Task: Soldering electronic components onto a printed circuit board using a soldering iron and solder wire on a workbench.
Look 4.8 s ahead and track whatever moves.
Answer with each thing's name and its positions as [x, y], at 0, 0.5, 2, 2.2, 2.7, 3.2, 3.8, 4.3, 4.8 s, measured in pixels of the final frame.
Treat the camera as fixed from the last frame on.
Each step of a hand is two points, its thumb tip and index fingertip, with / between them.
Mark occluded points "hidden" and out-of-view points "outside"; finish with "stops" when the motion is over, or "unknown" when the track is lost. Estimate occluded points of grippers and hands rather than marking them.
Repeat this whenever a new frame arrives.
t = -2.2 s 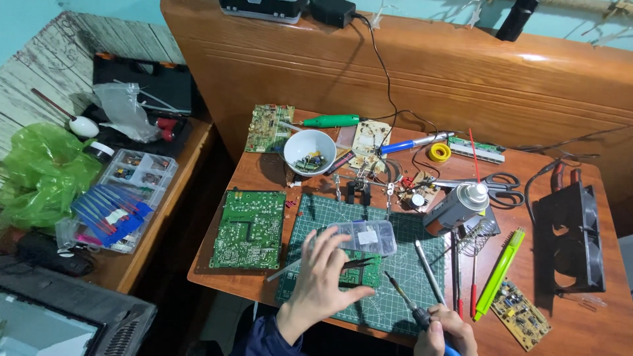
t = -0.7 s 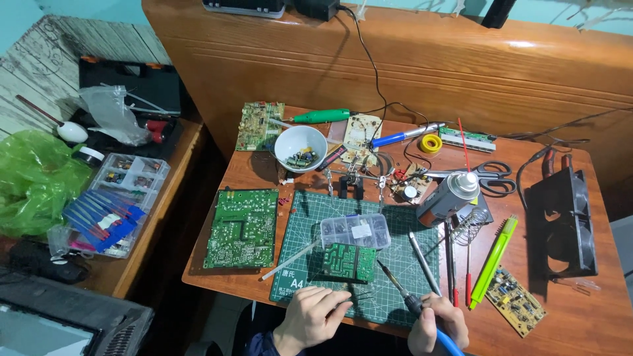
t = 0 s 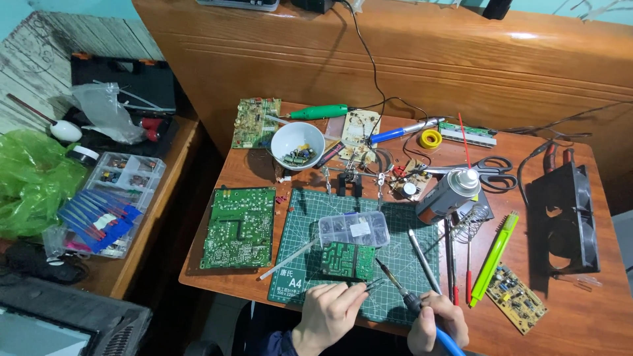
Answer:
black tweezers: [370, 287] [370, 287] [376, 274] [377, 274] [377, 278] [378, 278] [377, 279] [349, 282] [353, 279]
left hand: [367, 294]/[365, 285] [368, 297]/[366, 286] [374, 282]/[370, 278] [375, 281]/[371, 286] [375, 283]/[370, 286] [375, 282]/[369, 292] [374, 285]/[370, 285] [349, 291]/[347, 280] [349, 288]/[348, 277]

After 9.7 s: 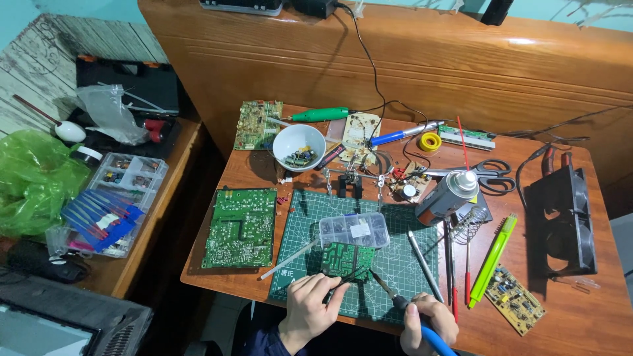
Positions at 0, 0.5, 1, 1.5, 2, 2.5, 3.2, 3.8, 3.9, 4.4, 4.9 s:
black tweezers: [345, 280] [345, 280] [342, 279] [341, 279] [341, 279] [336, 268] stops
left hand: [348, 283]/[340, 284] [347, 284]/[339, 285] [344, 282]/[336, 281] [342, 282]/[336, 281] [342, 282]/[335, 283] [329, 278]/[323, 279] [350, 277]/[331, 272] [350, 279]/[330, 274] stops

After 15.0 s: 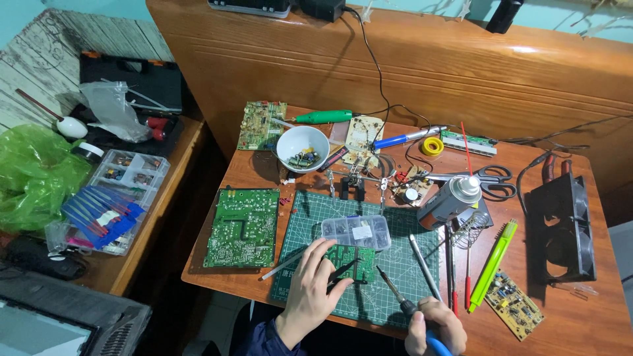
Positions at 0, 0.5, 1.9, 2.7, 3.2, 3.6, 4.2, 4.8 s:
blue-handled soldering iron: [408, 309] [420, 307] [429, 298] [426, 296] stops
black tweezers: [341, 270] [334, 282] [373, 292] [374, 288] stops
left hand: [351, 278]/[332, 279] [323, 290]/[323, 288] [372, 300]/[366, 293] [367, 297]/[367, 290] [376, 293]/[366, 304] [376, 293]/[365, 306] [376, 293]/[366, 303] [372, 298]/[370, 294]
right hand: [420, 310]/[419, 314] [446, 320]/[434, 307] [438, 312]/[443, 300] [432, 303]/[439, 300] stops

